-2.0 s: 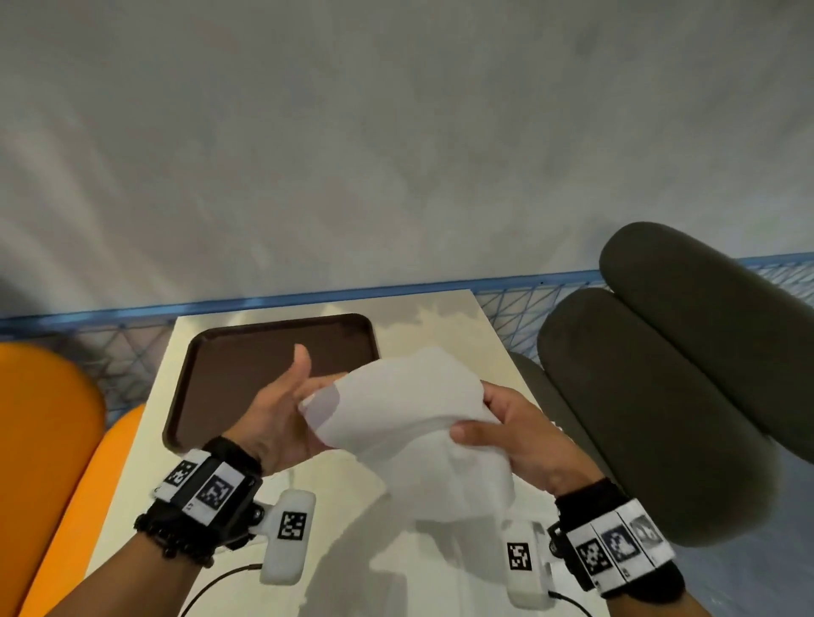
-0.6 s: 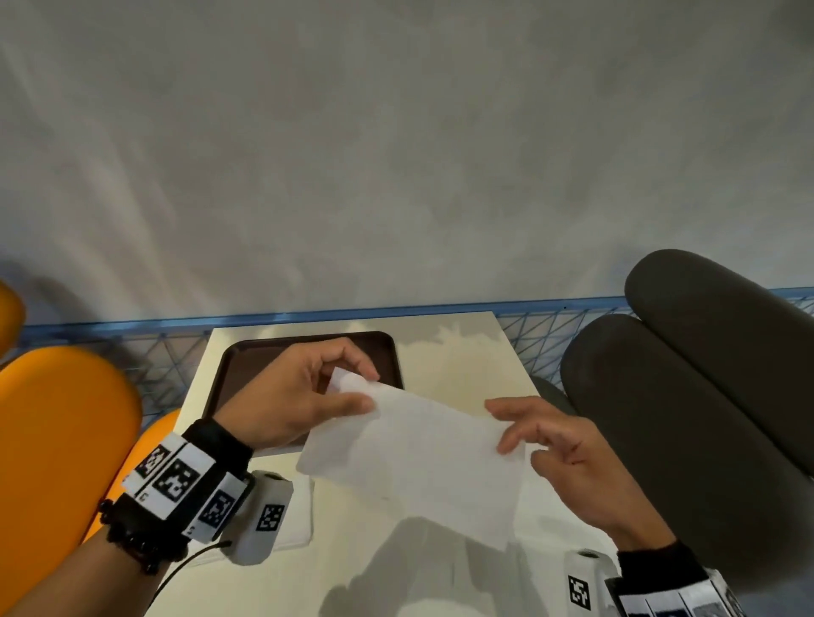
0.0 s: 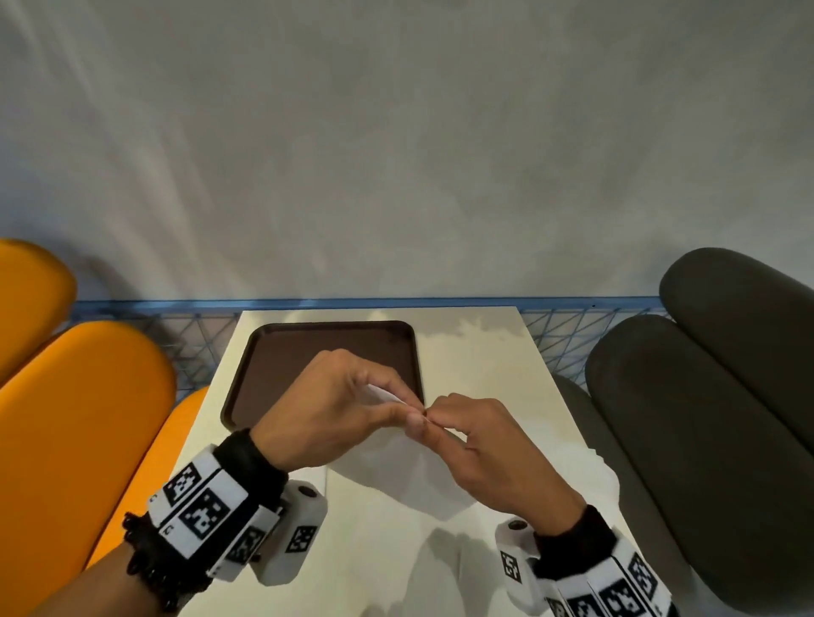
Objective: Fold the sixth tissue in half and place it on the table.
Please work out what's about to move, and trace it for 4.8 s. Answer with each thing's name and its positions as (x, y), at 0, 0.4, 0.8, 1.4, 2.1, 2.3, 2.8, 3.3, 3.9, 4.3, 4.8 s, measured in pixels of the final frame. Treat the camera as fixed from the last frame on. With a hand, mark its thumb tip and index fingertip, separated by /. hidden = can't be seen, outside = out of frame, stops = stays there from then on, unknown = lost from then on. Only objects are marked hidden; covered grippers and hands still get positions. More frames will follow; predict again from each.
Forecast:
white paper tissue: (401, 461) (408, 506) (329, 544) (254, 481) (269, 484) stops
white paper tissue: hidden hidden hidden hidden hidden hidden (482, 517) (482, 481) (520, 441) (507, 415) (465, 440)
left hand: (427, 417)/(427, 414) (409, 452)/(407, 461) (305, 476)/(309, 459) (221, 487)/(218, 499) (240, 491)/(238, 475) (279, 479)/(279, 470) (462, 570)/(463, 527) (482, 544)/(455, 518) (483, 418)/(491, 411) (452, 387)/(475, 373) (459, 356)/(459, 386)
right hand: (410, 421)/(432, 452) (466, 514)/(456, 459) (352, 515)/(400, 525) (304, 484)/(312, 493) (299, 478)/(300, 466) (322, 484)/(323, 479) (494, 501)/(510, 518) (503, 460)/(511, 465) (585, 430)/(575, 405) (591, 439)/(578, 411) (585, 438)/(567, 419)

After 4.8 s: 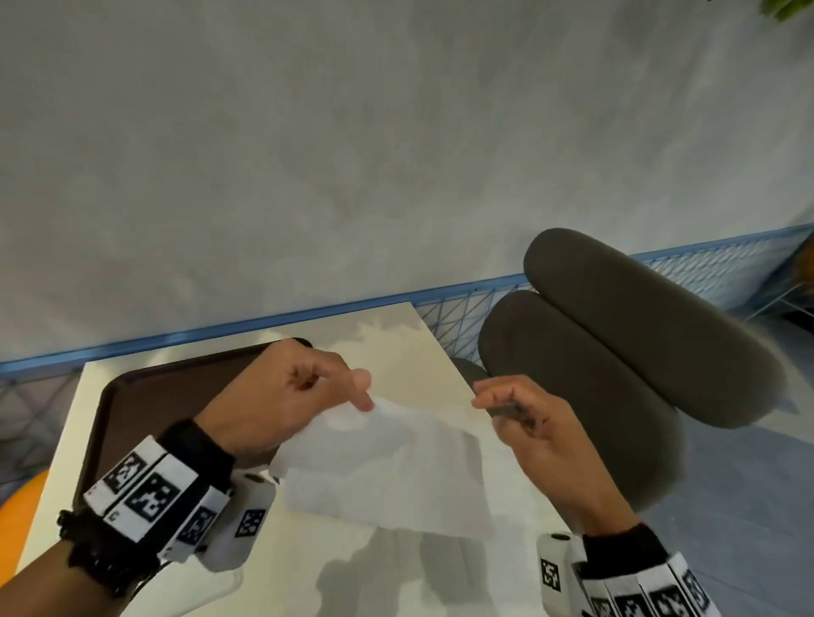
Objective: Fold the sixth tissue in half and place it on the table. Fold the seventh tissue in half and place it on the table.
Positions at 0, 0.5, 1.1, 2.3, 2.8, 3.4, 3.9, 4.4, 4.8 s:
white paper tissue: (385, 467) (357, 477) (273, 487) (134, 578) (159, 571) stops
white paper tissue: hidden hidden hidden hidden hidden (435, 542) (457, 509) (473, 446) (412, 444)
left hand: (363, 377)/(369, 406) (384, 435)/(380, 396) (319, 452)/(315, 464) (81, 598)/outside (158, 553)/(157, 527) (420, 568)/(412, 534) (438, 571)/(420, 530) (432, 429)/(426, 414) (365, 423)/(349, 344)
right hand: (493, 422)/(475, 409) (368, 431)/(381, 452) (322, 500)/(315, 453) (213, 545)/(221, 558) (210, 554)/(206, 527) (467, 526)/(489, 512) (476, 484)/(491, 483) (505, 400)/(490, 383) (471, 423)/(462, 405)

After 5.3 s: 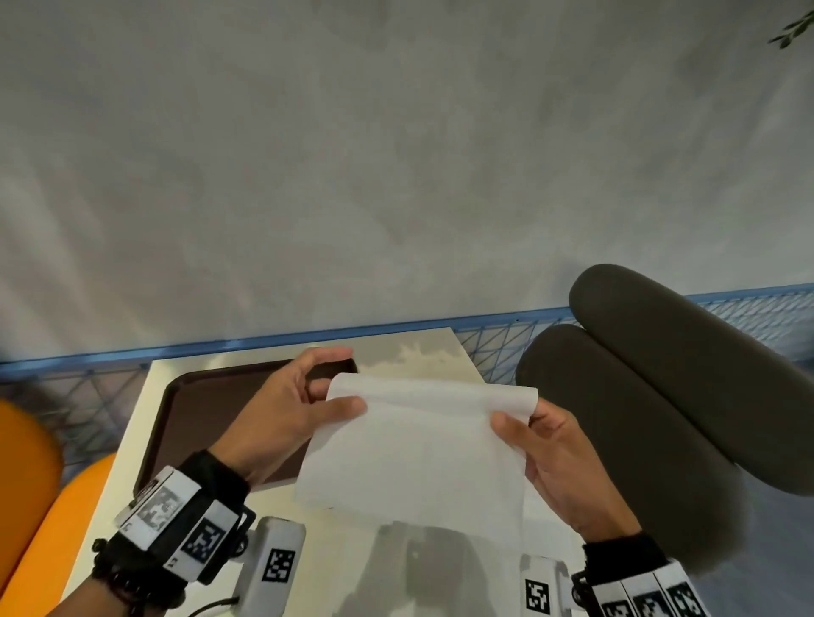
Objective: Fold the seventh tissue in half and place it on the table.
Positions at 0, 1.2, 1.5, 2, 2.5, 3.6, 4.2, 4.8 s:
white paper tissue: (417, 452) (355, 455) (346, 446) (305, 490) (223, 561) (208, 583) (181, 584) (181, 584)
left hand: (363, 403)/(353, 353) (373, 389)/(360, 392) (362, 411)/(368, 363) (298, 412)/(297, 416) (175, 493)/(176, 485) (130, 592)/(116, 600) (303, 535)/(303, 520) (470, 613)/(457, 554)
right hand: (499, 420)/(482, 397) (460, 389)/(449, 376) (365, 409)/(375, 424) (393, 463)/(401, 469) (236, 512)/(288, 515) (246, 550)/(263, 550) (359, 541)/(365, 550) (505, 545)/(543, 522)

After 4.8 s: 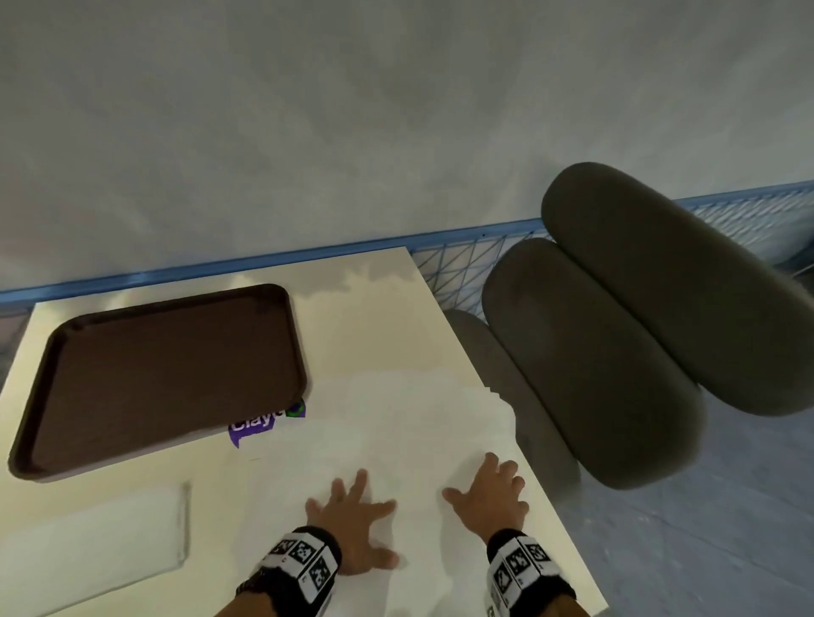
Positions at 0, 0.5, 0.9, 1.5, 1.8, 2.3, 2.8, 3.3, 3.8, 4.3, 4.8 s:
white paper tissue: hidden hidden (392, 522) (378, 513) (431, 484) (397, 464) (274, 488) (154, 549) (152, 550) (117, 611) outside
left hand: (400, 561)/(395, 497) (400, 515)/(392, 472) (362, 567)/(329, 503) (343, 515)/(312, 455) (344, 476)/(364, 451) (328, 444)/(346, 417) (106, 411)/(199, 412) (173, 485)/(208, 434) (157, 450)/(153, 462) (171, 529)/(177, 535) (38, 598)/(57, 595)
right hand: (446, 485)/(489, 458) (490, 467)/(502, 459) (394, 510)/(417, 495) (378, 489)/(395, 482) (420, 469)/(417, 437) (478, 450)/(460, 424) (410, 442)/(405, 439) (203, 496)/(226, 461) (259, 487)/(300, 505) (201, 541)/(250, 547) outside/(183, 603)

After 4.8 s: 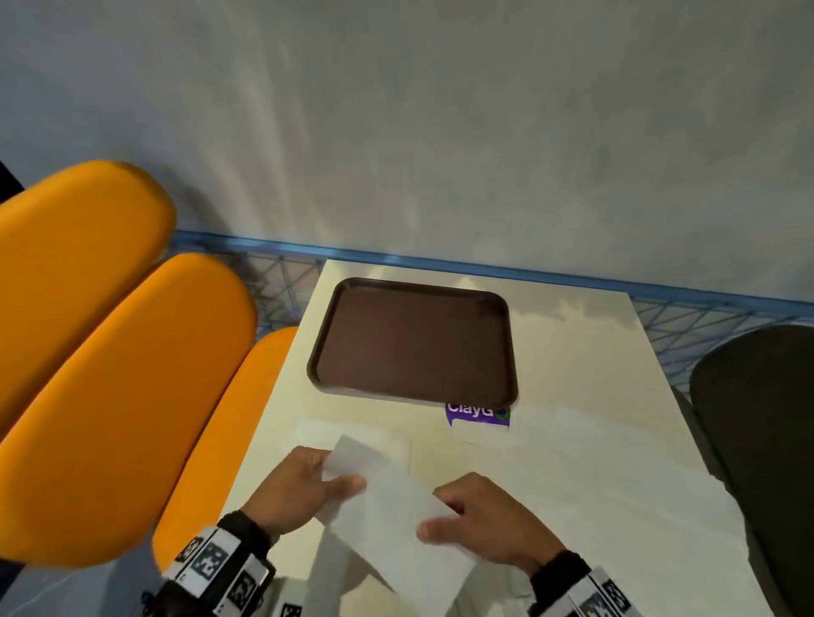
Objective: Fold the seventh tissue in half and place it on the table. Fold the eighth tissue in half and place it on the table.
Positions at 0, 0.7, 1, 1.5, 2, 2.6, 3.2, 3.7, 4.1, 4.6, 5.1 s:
white paper tissue: (393, 524) (343, 450) (349, 460) stops
white paper tissue: hidden hidden hidden hidden (617, 613) (725, 614) outside outside outside outside outside
left hand: (369, 478)/(366, 481) (300, 441)/(293, 450) (330, 453)/(329, 432) (502, 521)/(494, 511) outside/(587, 587) (661, 500)/(584, 473) (771, 604)/(760, 531) (764, 607)/(747, 597) (759, 608)/(744, 606) (776, 525)/(729, 496) outside/(803, 513)
right hand: (417, 528)/(451, 537) (395, 447)/(398, 457) (386, 448)/(385, 432) (546, 512)/(551, 509) (628, 595)/(653, 599) (798, 577)/(769, 566) outside outside outside/(757, 583) outside outside

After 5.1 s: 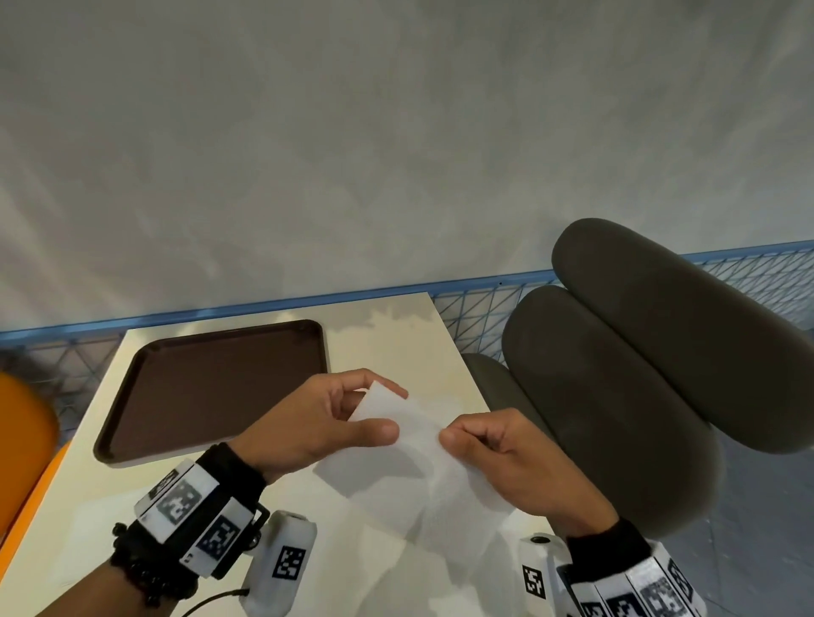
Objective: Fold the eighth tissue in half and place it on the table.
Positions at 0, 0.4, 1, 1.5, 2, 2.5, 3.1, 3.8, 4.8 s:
white paper tissue: (413, 473) (397, 477) (267, 496) (136, 553) (136, 521) (147, 519) (147, 519) (147, 519) hidden
white paper tissue: hidden hidden hidden hidden hidden hidden (404, 567) (395, 559) (245, 430)
left hand: (398, 426)/(403, 400) (393, 402)/(388, 408) (264, 416)/(265, 424) (98, 531)/(102, 549) (83, 526)/(76, 534) (130, 521)/(129, 501) (390, 521)/(366, 480) (361, 495)/(347, 510) (123, 356)/(214, 376)
right hand: (440, 433)/(482, 460) (454, 453)/(485, 483) (307, 453)/(336, 477) (189, 544)/(203, 547) (197, 500)/(203, 510) (183, 508)/(188, 488) (422, 576)/(464, 530) (431, 557)/(451, 517) (322, 402)/(320, 396)

